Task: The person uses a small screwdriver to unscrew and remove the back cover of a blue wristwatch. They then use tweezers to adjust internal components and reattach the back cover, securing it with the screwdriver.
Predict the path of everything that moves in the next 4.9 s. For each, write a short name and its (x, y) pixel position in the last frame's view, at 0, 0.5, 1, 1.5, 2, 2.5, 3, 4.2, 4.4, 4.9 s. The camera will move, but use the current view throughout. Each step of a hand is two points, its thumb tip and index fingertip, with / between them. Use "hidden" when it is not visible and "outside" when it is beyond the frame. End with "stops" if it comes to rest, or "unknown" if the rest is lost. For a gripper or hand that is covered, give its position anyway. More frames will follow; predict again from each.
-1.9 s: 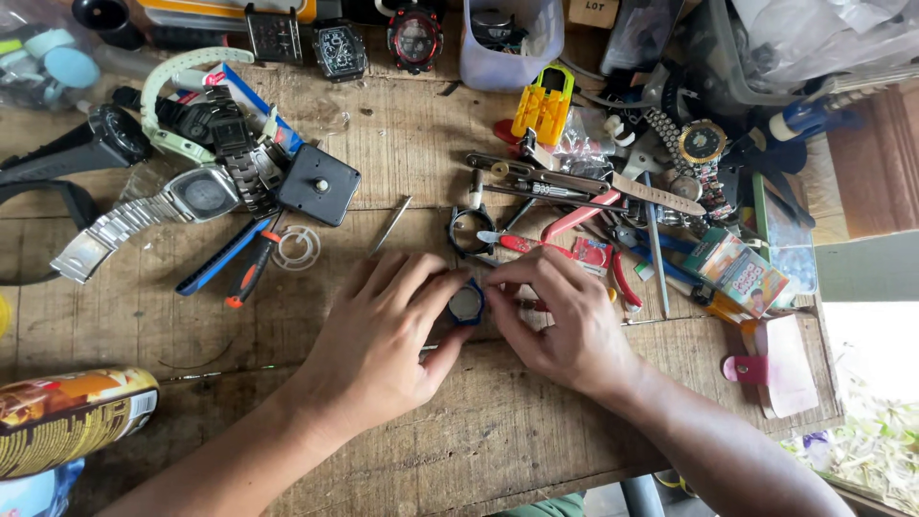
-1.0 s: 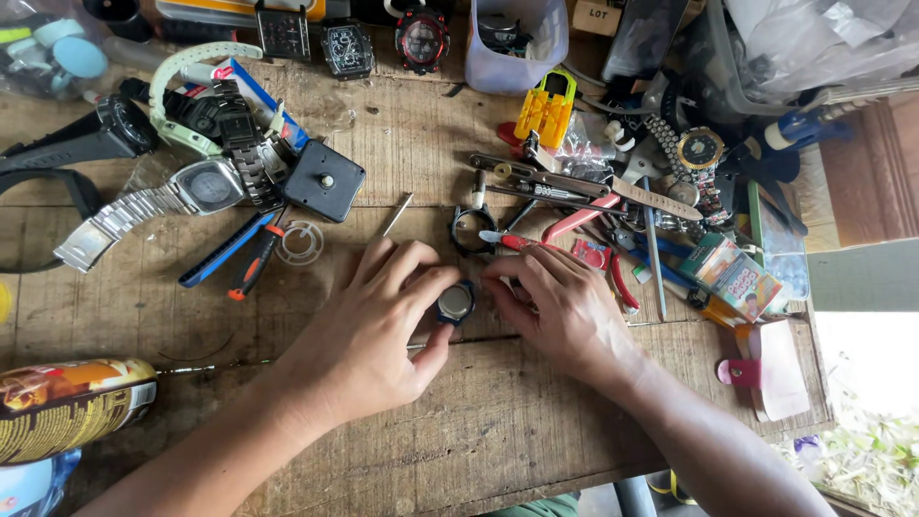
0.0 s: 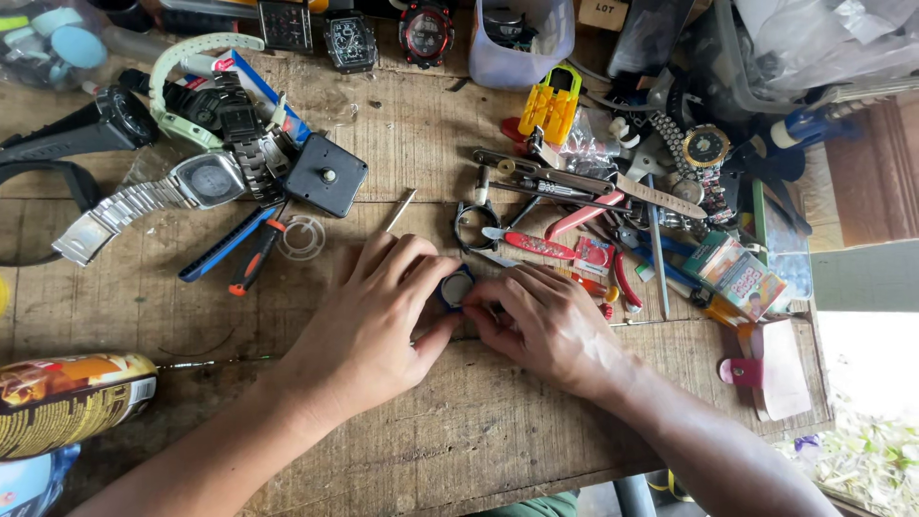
left hand: (452, 323)/(452, 272) (466, 324)/(419, 276) (446, 320)/(448, 273) (450, 330)/(436, 290) (457, 335)/(431, 286) (457, 332)/(435, 291) (453, 326)/(439, 315) (463, 319)/(446, 309) stops
right hand: (468, 308)/(477, 299) (485, 290)/(490, 278) (465, 316)/(468, 300) (467, 312)/(473, 306) (468, 310)/(476, 300) (472, 307)/(478, 304) (541, 290)/(494, 274) (504, 286)/(497, 265) (505, 294)/(507, 279) (507, 290)/(493, 269)

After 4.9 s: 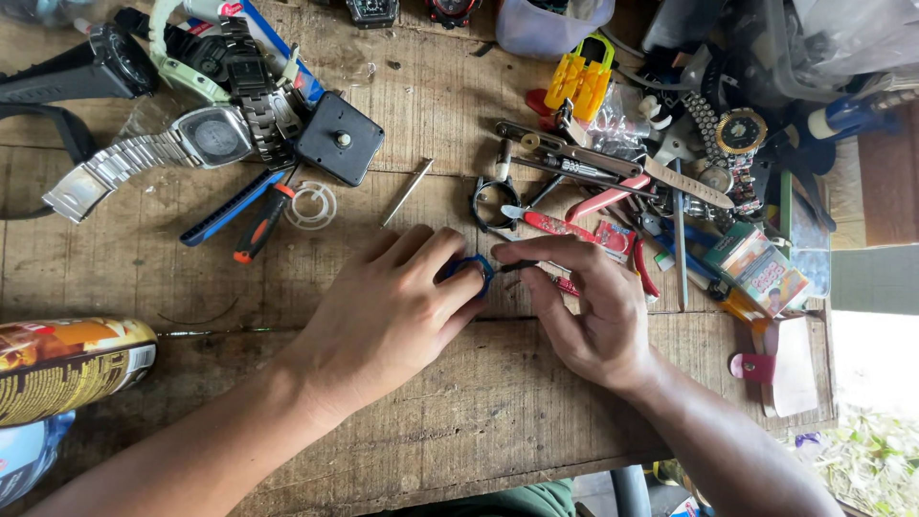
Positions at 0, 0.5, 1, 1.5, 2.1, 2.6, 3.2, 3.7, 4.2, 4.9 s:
left hand: (476, 296)/(467, 283) (477, 306)/(463, 291) (476, 311)/(463, 297) (479, 314)/(461, 288) (478, 313)/(460, 292) (480, 313)/(462, 294) (490, 321)/(447, 272) (451, 310)/(461, 260) (463, 312)/(458, 272) (460, 306)/(464, 277)
right hand: (529, 273)/(516, 250) (495, 280)/(503, 271) (491, 290)/(500, 270) (493, 287)/(499, 272) (496, 284)/(503, 275) (495, 298)/(500, 278) (509, 268)/(511, 253) (498, 290)/(497, 277) (478, 299)/(486, 293) (484, 305)/(494, 295)

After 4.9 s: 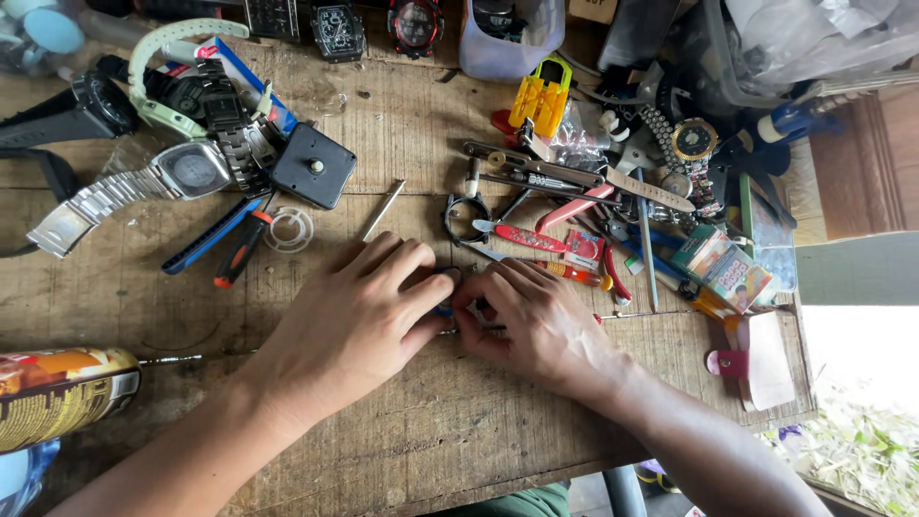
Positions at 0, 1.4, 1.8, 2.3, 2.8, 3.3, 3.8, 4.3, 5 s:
blue watch case: (447, 294) (450, 292) (451, 291) (452, 291) (450, 291) (450, 294) (451, 295) (457, 303) (460, 309)
left hand: (437, 318)/(439, 289) (438, 310)/(442, 305) (434, 310)/(448, 299) (439, 311)/(448, 298) (452, 323)/(436, 318) (456, 315)/(435, 323) (459, 324)/(443, 319) (462, 331)/(460, 276) (459, 321)/(457, 294)
right hand: (461, 316)/(469, 306) (493, 305)/(499, 279) (499, 304)/(478, 287) (518, 294)/(499, 279) (470, 309)/(474, 299) (468, 323)/(480, 295) (466, 326)/(482, 297) (483, 320)/(486, 297) (474, 319)/(490, 297)

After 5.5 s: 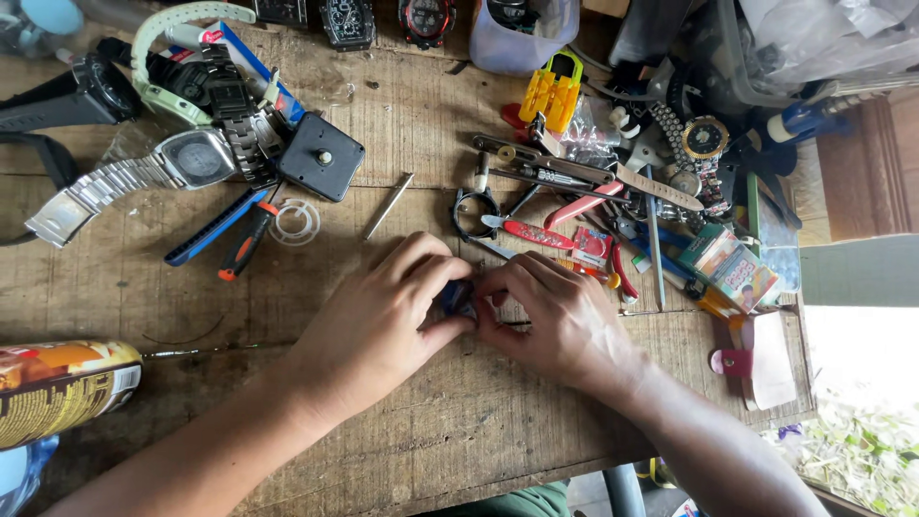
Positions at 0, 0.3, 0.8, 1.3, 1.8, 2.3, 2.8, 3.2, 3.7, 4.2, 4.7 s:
blue watch case: (455, 297) (456, 304) (455, 294) (437, 272) (450, 269) (461, 271) (475, 276) (476, 273) (434, 235) (441, 251) (458, 277)
round metal watch back cover: hidden hidden hidden (441, 272) (455, 269) (469, 272) (486, 270) (500, 269) (472, 295) (463, 302) (463, 302)
small black screwdriver: hidden hidden hidden hidden hidden hidden hidden hidden (541, 309) (560, 278) (530, 269)
white plastic spacer ring: hidden hidden hidden hidden hidden hidden hidden hidden (436, 237) (442, 253) (459, 279)
watch movement with blue dial: hidden hidden hidden hidden hidden hidden hidden hidden (436, 236) (441, 252) (459, 278)
left hand: (467, 334)/(464, 274) (464, 337)/(468, 288) (462, 315)/(473, 289) (436, 282)/(458, 259) (453, 284)/(463, 253) (464, 303)/(476, 242) (482, 307)/(487, 244) (480, 302)/(490, 243) (433, 255)/(447, 201) (442, 265)/(455, 209) (466, 295)/(477, 249)
right hand: (480, 310)/(484, 293) (477, 310)/(488, 288) (487, 306)/(499, 295) (496, 278)/(498, 265) (496, 275)/(497, 256) (476, 293)/(481, 252) (491, 300)/(491, 255) (502, 287)/(484, 246) (490, 307)/(479, 277) (558, 292)/(513, 282) (554, 277)/(525, 250)

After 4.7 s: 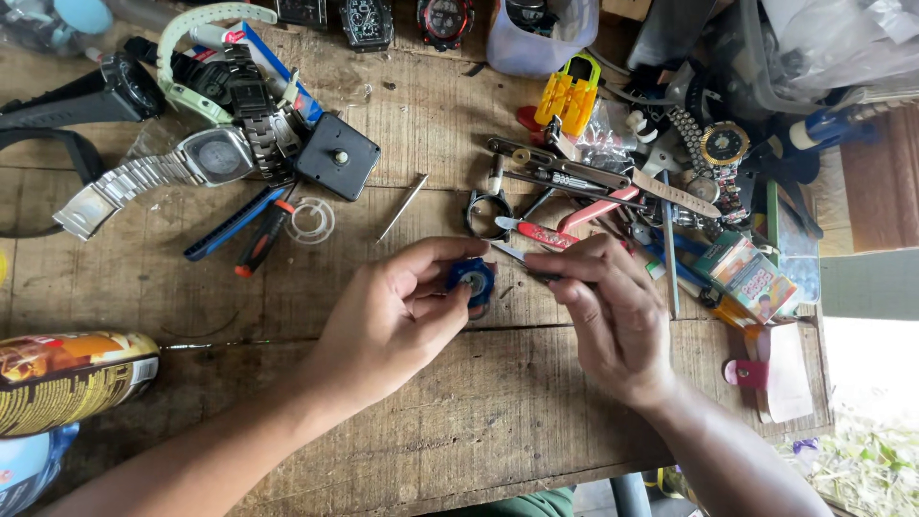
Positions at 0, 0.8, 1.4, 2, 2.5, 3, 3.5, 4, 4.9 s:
blue watch case: (471, 281) (471, 283) (471, 287) (466, 294) (471, 298) (492, 309) (462, 277) (461, 276) (497, 290)
small black screwdriver: (544, 276) (543, 299) (508, 290) (501, 289) (520, 296) (543, 299) (592, 267) (639, 241) (554, 298)
white plastic spacer ring: (472, 283) (474, 285) (474, 290) (467, 298) (469, 301) (493, 312) (539, 267) (560, 262) (560, 262)
watch movement with blue dial: (472, 283) (472, 285) (472, 290) (467, 297) (466, 290) (465, 284) (463, 277) (459, 276) (497, 295)
left hand: (479, 300)/(491, 253) (482, 299)/(497, 260) (476, 300)/(497, 261) (476, 306)/(494, 274) (471, 309)/(497, 263) (486, 305)/(518, 278) (459, 276)/(482, 238) (461, 288)/(493, 254) (494, 316)/(513, 306)
right hand: (568, 284)/(539, 256) (541, 301)/(512, 280) (539, 284)/(510, 275) (542, 263)/(509, 282) (509, 309)/(499, 296) (499, 321)/(524, 308) (542, 280)/(569, 273) (611, 246)/(618, 245) (530, 301)/(539, 295)

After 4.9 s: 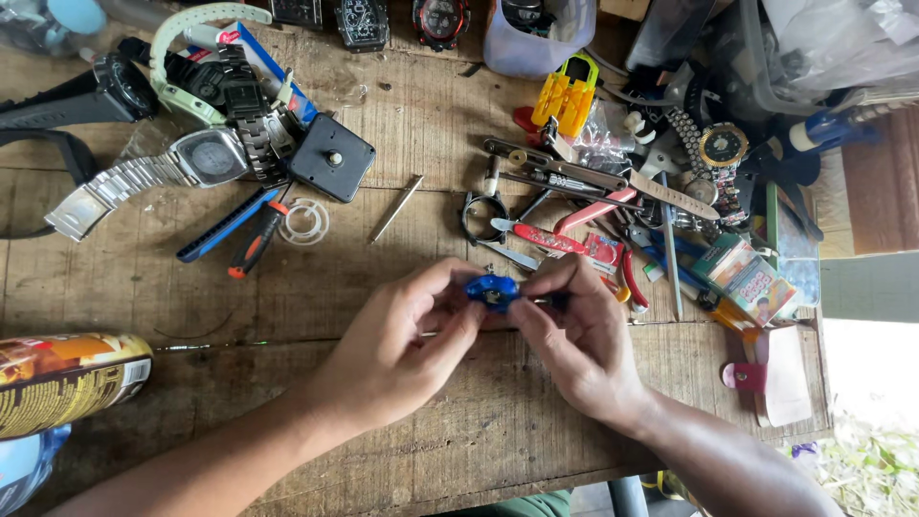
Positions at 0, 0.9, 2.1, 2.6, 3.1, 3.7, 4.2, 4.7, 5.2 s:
blue watch case: (492, 293) (466, 302) (463, 311) (466, 316) (422, 260) (418, 256) (379, 269) (394, 268) (398, 261)
small black screwdriver: (550, 300) (534, 309) (536, 318) (542, 313) (557, 287) (547, 296) (561, 287) (561, 283) (536, 296)
watch movement with blue dial: (492, 297) (465, 303) (462, 314) (465, 319) hidden hidden (424, 277) (430, 281) (457, 296)
left hand: (488, 319)/(508, 308) (473, 317)/(480, 313) (474, 330)/(466, 335) (480, 333)/(462, 338) (404, 288)/(421, 247) (419, 278)/(423, 243) (365, 308)/(377, 249) (429, 301)/(414, 267) (463, 315)/(446, 279)
right hand: (526, 304)/(534, 298) (501, 318)/(507, 309) (499, 330)/(505, 320) (512, 331)/(516, 321) (525, 293)/(530, 283) (521, 299)/(523, 294) (526, 299)/(542, 291) (540, 292)/(543, 287) (536, 309)/(523, 294)

